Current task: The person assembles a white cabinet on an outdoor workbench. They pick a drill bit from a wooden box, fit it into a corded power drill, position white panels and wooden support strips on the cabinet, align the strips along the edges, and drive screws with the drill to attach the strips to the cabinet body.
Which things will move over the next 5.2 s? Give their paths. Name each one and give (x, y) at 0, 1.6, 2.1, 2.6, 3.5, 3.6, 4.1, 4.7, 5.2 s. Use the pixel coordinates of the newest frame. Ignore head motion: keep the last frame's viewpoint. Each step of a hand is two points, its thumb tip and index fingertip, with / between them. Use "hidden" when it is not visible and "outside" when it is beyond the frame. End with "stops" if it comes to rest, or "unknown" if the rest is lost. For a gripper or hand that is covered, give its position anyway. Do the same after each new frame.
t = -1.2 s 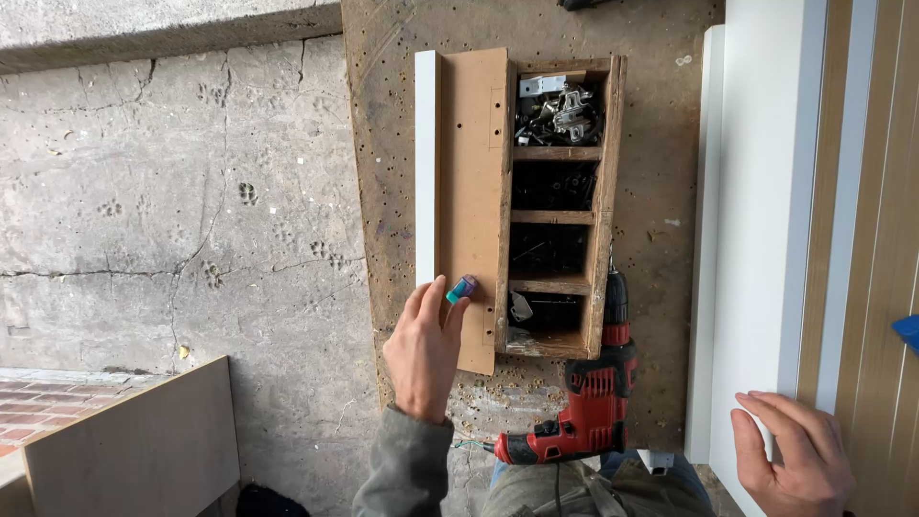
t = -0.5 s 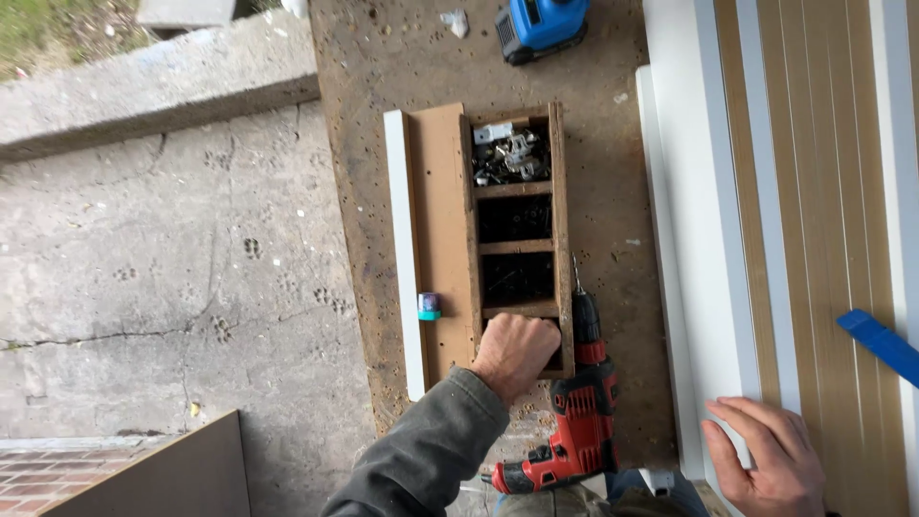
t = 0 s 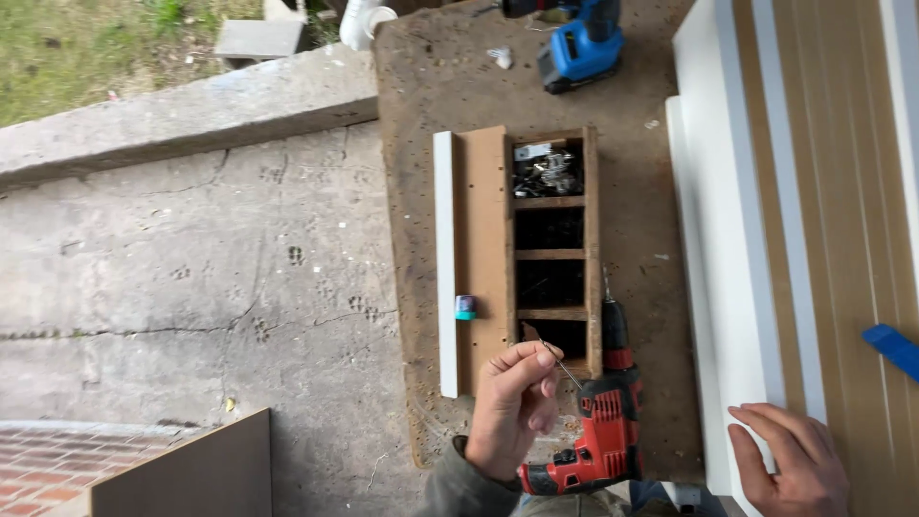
red and black corded drill: (607, 419) (607, 419) (542, 336) (586, 392) hidden hidden outside outside outside
thin dark drill bit: (563, 368) outside outside stops
thicker silver twist drill bit: (606, 281) (606, 281) (535, 225) (583, 247) outside hidden hidden outside outside
left hand: (546, 354)/(556, 360) (592, 424)/(597, 414) (561, 337)/(490, 313) (602, 388)/(548, 343) unknown
right hand: (734, 426)/(737, 413) outside (839, 459)/(844, 448) unknown

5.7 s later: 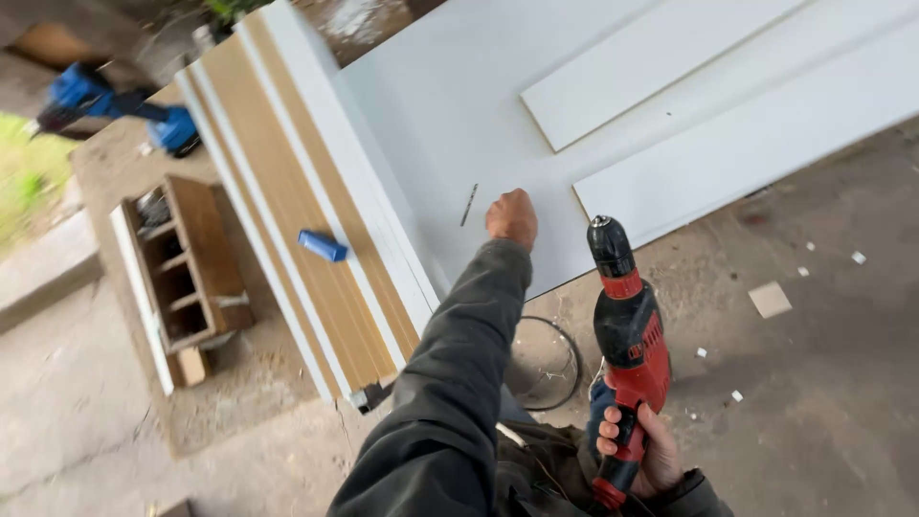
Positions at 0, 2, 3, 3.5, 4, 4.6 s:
red and black corded drill: (633, 345) (635, 226) (635, 229) (634, 242) (641, 249) (575, 181)
thin dark drill bit: hidden (517, 136) hidden (540, 132) (554, 137) (496, 107)
left hand: (519, 214)/(518, 215) (479, 121)/(510, 128) (532, 132)/(547, 121) (619, 163)/(594, 164) (602, 163)/(597, 162) (502, 200)/(499, 202)

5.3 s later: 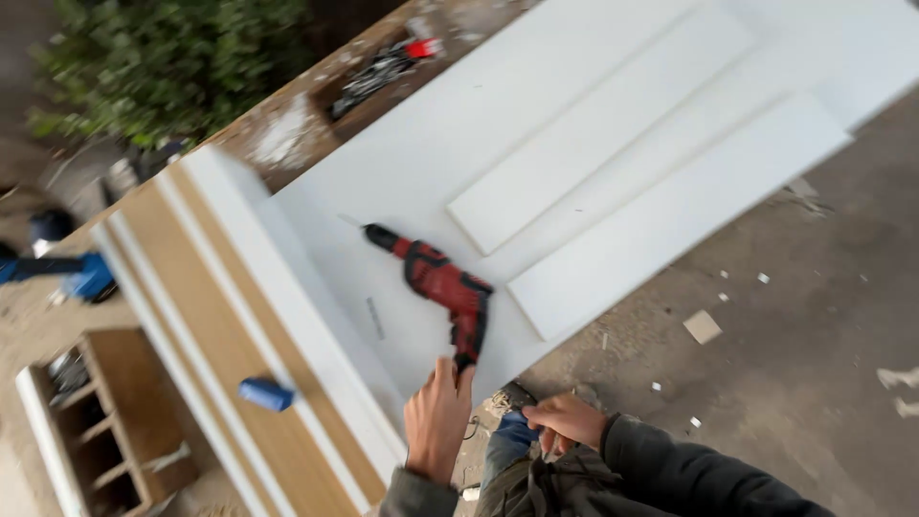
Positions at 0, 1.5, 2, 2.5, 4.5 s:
long narrow white panel: (682, 215) (752, 196) (758, 197) (794, 180) (740, 218)
left hand: (470, 369)/(451, 372) (516, 335)/(493, 340) unknown
right hand: (529, 404)/(534, 425) (810, 176)/(833, 155) (842, 173)/(832, 153) (876, 159)/(862, 132) (863, 161)/(848, 157)

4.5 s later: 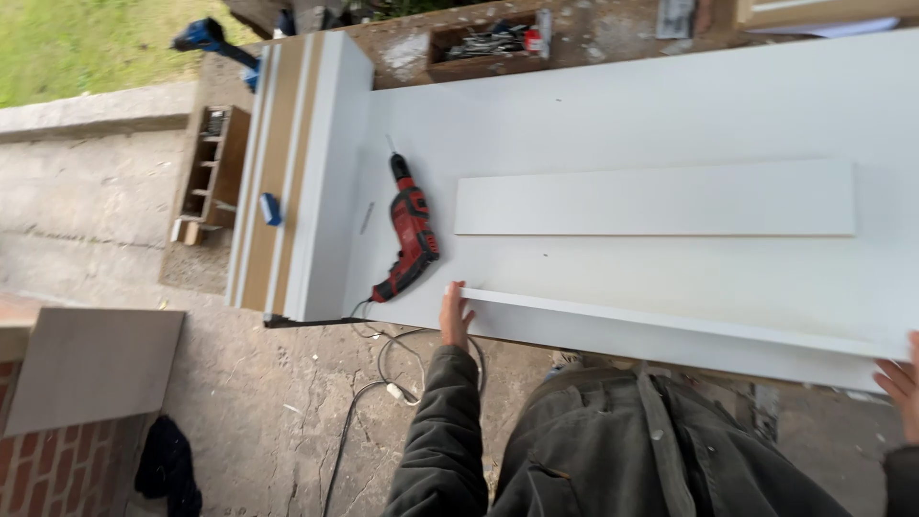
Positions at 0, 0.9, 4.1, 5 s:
long narrow white panel: (675, 327) (709, 323) stops
long narrow white panel: (653, 201) (653, 201) (689, 269) (631, 252)
left hand: (451, 284)/(461, 280) (425, 234)/(419, 227) (493, 262)/(491, 264) (444, 273)/(445, 291)
right hand: (898, 360)/(894, 349) outside outside outside/(880, 213)

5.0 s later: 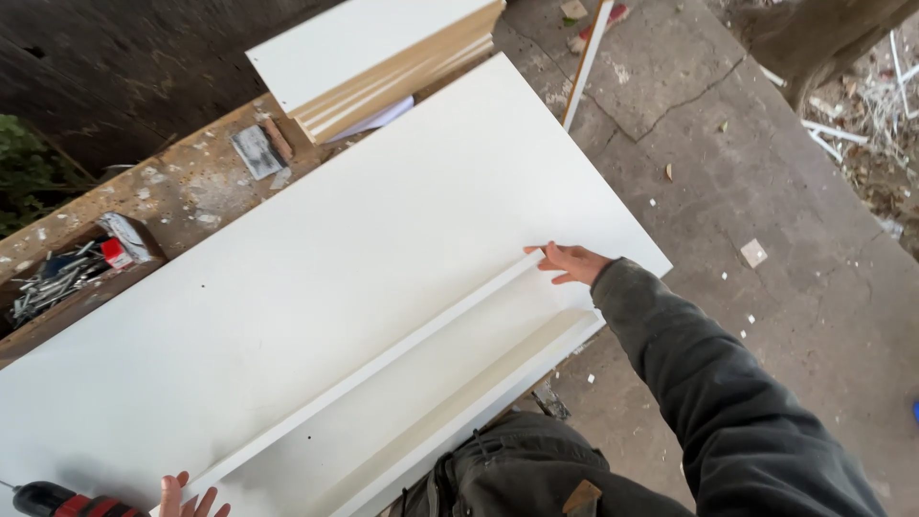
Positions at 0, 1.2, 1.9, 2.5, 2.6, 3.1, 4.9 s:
long narrow white panel: (366, 371) (366, 340) (351, 332) (360, 336) (372, 335) (348, 348) (241, 246)
left hand: (171, 468)/(189, 478) (159, 411)/(178, 416) (104, 406)/(147, 404) (103, 411)/(132, 424) (116, 438)/(150, 446) outside (22, 355)/(51, 341)
right hand: (550, 242)/(530, 248) (543, 265)/(528, 259) (557, 232)/(542, 252) (553, 275)/(539, 261) (549, 283)/(535, 261) (522, 264)/(508, 272) (549, 170)/(544, 163)

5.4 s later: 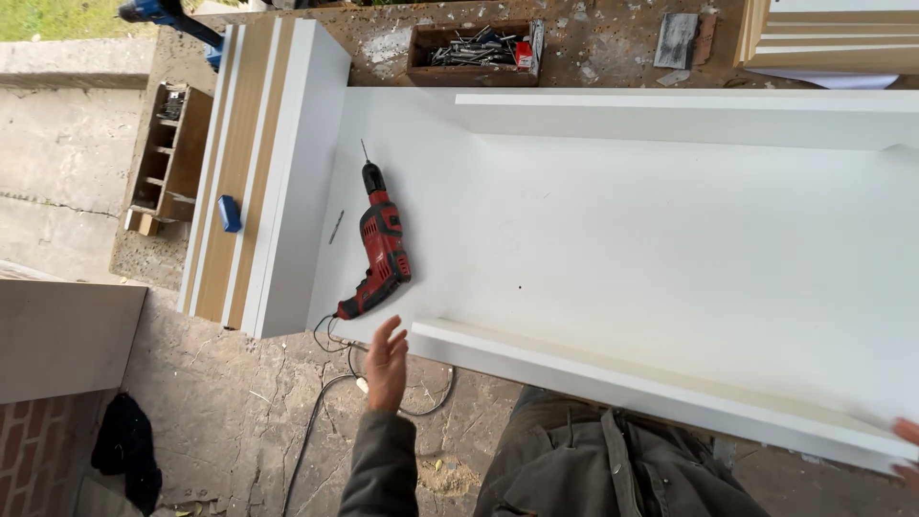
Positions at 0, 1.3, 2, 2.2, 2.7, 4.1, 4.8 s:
long narrow white panel: (653, 391) (619, 333) (618, 345) (661, 340) stops
long narrow white panel: (689, 118) (689, 118) (689, 118) (689, 118) (659, 85) (668, 104) (679, 105)
left hand: (401, 334)/(395, 311) (395, 262)/(392, 245) (410, 303)/(403, 274) (387, 294)/(386, 271) (502, 105)/(510, 146) (526, 124)/(534, 129) (482, 123)/(455, 141)
right hand: (866, 448)/(872, 408) outside/(896, 359) (838, 386)/(825, 355) (906, 398)/(885, 357) (786, 86)/(771, 102) outside/(908, 146) outside

